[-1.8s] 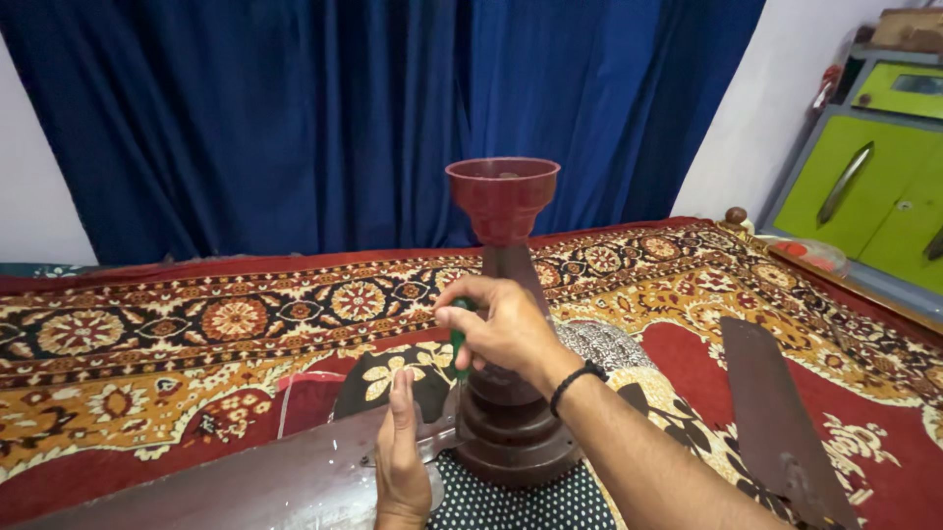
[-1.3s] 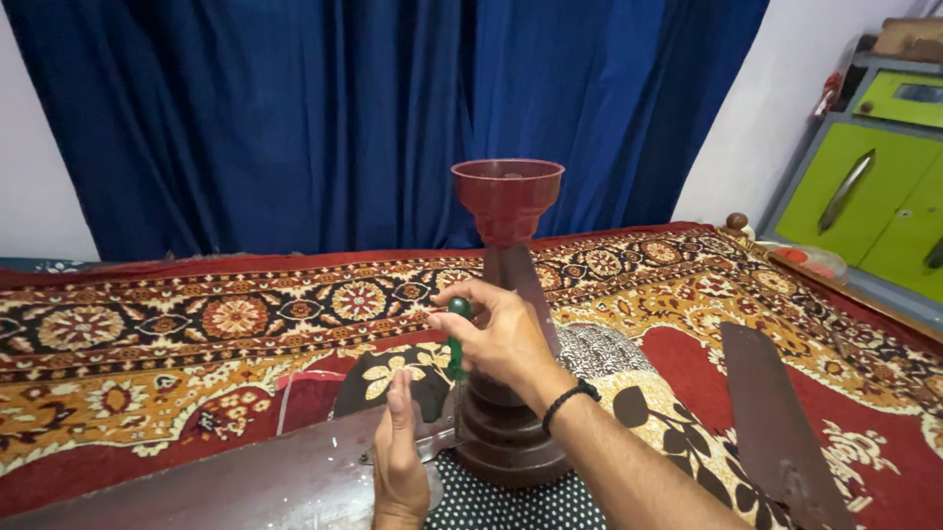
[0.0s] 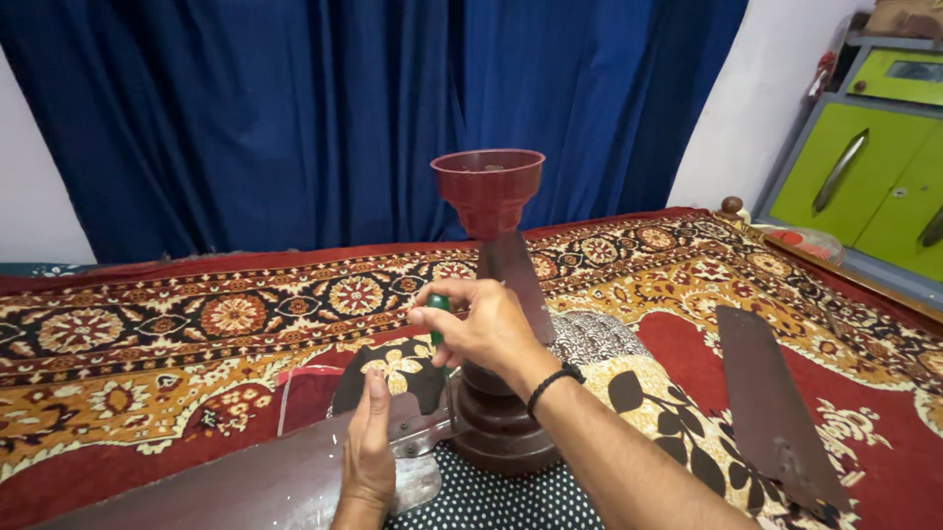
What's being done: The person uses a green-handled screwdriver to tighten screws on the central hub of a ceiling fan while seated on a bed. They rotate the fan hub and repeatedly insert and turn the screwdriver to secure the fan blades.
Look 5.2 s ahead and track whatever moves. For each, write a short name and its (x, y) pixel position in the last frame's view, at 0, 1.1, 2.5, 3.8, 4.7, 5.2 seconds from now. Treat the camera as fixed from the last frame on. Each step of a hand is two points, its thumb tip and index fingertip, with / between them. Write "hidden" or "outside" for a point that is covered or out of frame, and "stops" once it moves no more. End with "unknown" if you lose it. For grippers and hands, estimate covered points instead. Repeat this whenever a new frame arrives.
green-handled screwdriver: (441, 353) (449, 361) (451, 361) (457, 362) (447, 368) (449, 368)
brown fan blade with white specks: (214, 489) (217, 491) (226, 489) (229, 487) (219, 489) (235, 486)
left hand: (368, 380)/(374, 368) (389, 386)/(378, 371) (394, 389)/(379, 372) (402, 389)/(382, 372) (444, 415)/(447, 397) (460, 430)/(453, 415)
right hand: (414, 313)/(414, 311) (431, 269)/(419, 314) (444, 260)/(443, 310) (459, 258)/(446, 301) (427, 268)/(429, 314) (425, 266)/(431, 316)

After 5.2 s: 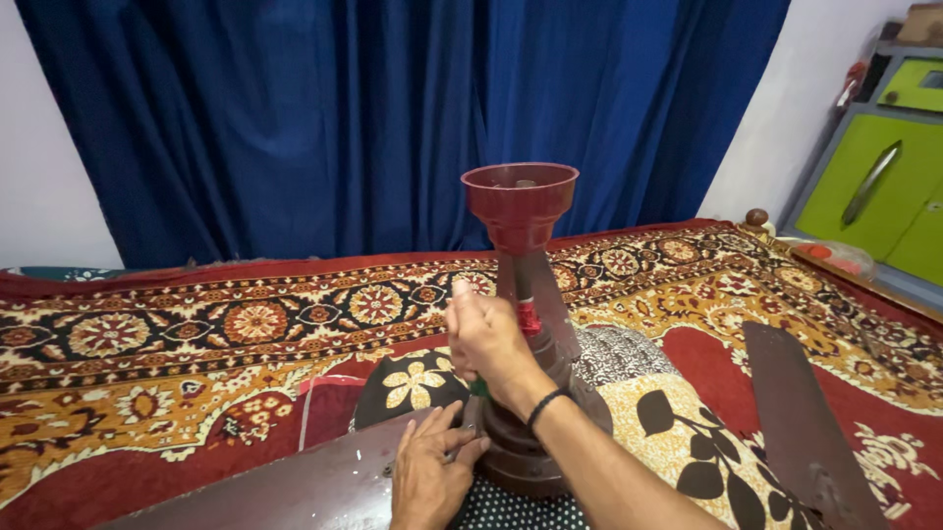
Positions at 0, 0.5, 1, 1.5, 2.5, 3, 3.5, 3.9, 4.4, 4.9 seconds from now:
green-handled screwdriver: (479, 384) (491, 405) (535, 459) (515, 501) (500, 490) (491, 484) (518, 485) (480, 384) (478, 377) (478, 374)
brown fan blade with white specks: (262, 495) (247, 492) (252, 492) (263, 486) (244, 487) (238, 497) stops
left hand: (484, 445)/(477, 430) (442, 428)/(457, 395) (409, 386)/(428, 384) (429, 396)/(429, 384) (449, 409)/(433, 390) (450, 404)/(437, 393) (429, 398)/(442, 392) (470, 423)/(475, 411) (475, 424)/(476, 414) (470, 417)/(470, 416)
right hand: (457, 280)/(462, 331) (482, 381)/(500, 380) (567, 460)/(562, 450) outside/(532, 496) (469, 428)/(470, 432) (514, 508)/(503, 474) (545, 495)/(533, 472) (463, 363)/(473, 342) (457, 353)/(468, 334) (460, 356)/(468, 336)

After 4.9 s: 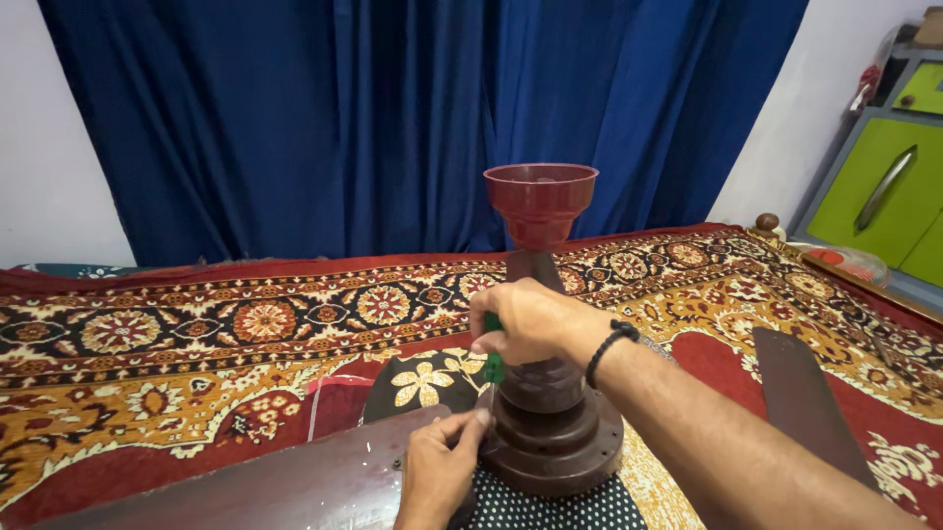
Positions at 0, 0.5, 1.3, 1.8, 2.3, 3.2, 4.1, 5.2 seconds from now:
green-handled screwdriver: (494, 370) (491, 371) (484, 374) (485, 377) (490, 380) (492, 375) (505, 494) (510, 486)
brown fan blade with white specks: (248, 489) (266, 487) (261, 490) (265, 490) (277, 490) (287, 490) (298, 488) (287, 490)
left hand: (483, 414)/(483, 413) (443, 390)/(429, 376) (443, 388)/(437, 380) (450, 392)/(456, 390) (449, 393)/(461, 391) (449, 393)/(463, 390) (457, 395)/(469, 397) (476, 418)/(457, 397)
right hand: (476, 352)/(484, 331) (483, 356)/(474, 354) (483, 355)/(478, 356) (485, 361)/(471, 366) (485, 371)/(489, 353) (473, 364)/(483, 335) (522, 529)/(511, 506) (485, 428)/(493, 432)

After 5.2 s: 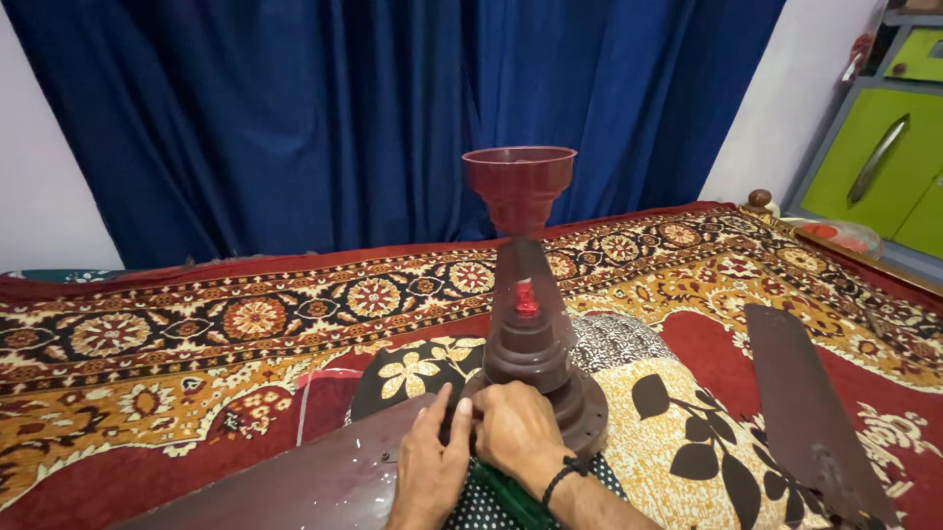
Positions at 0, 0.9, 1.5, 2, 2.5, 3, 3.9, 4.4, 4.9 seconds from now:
brown fan blade with white specks: (277, 487) (283, 488) (277, 487) (267, 484) (285, 475) (291, 478) (315, 476) (310, 480) (304, 482)
left hand: (466, 408)/(448, 387) (436, 407)/(418, 385) (458, 427)/(437, 398) (460, 421)/(449, 419) (470, 415)/(432, 393) (465, 418)/(433, 396) (446, 393)/(419, 369) (466, 434)/(420, 381) (452, 444)/(424, 389)

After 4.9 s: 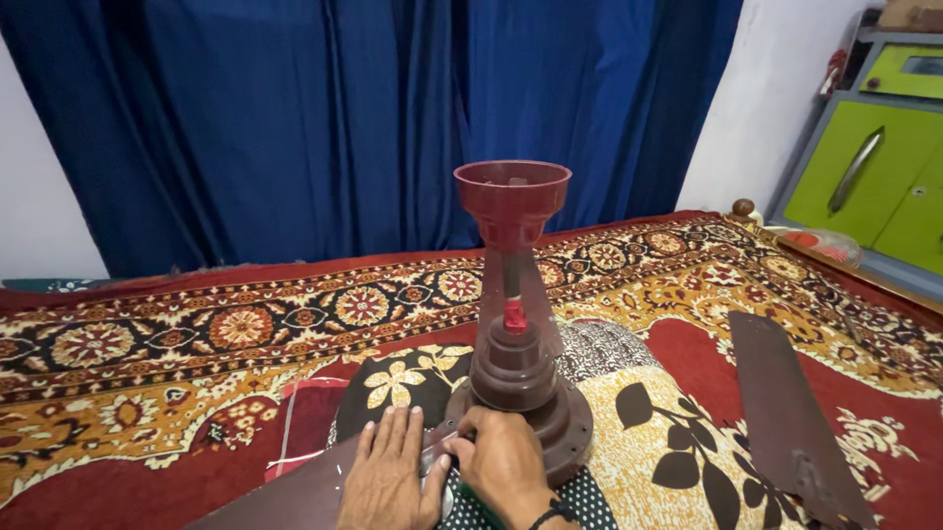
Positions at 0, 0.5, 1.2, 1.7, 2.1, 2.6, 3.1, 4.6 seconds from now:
brown fan blade with white specks: (287, 503) (286, 507) (284, 509) (281, 508) (284, 508) (272, 518) outside outside
left hand: (440, 461)/(412, 406) (445, 462)/(414, 406) (446, 460)/(416, 405) (416, 405)/(405, 386) (424, 407)/(410, 391) (420, 405)/(406, 389) (427, 407)/(411, 390) (442, 413)/(412, 391)

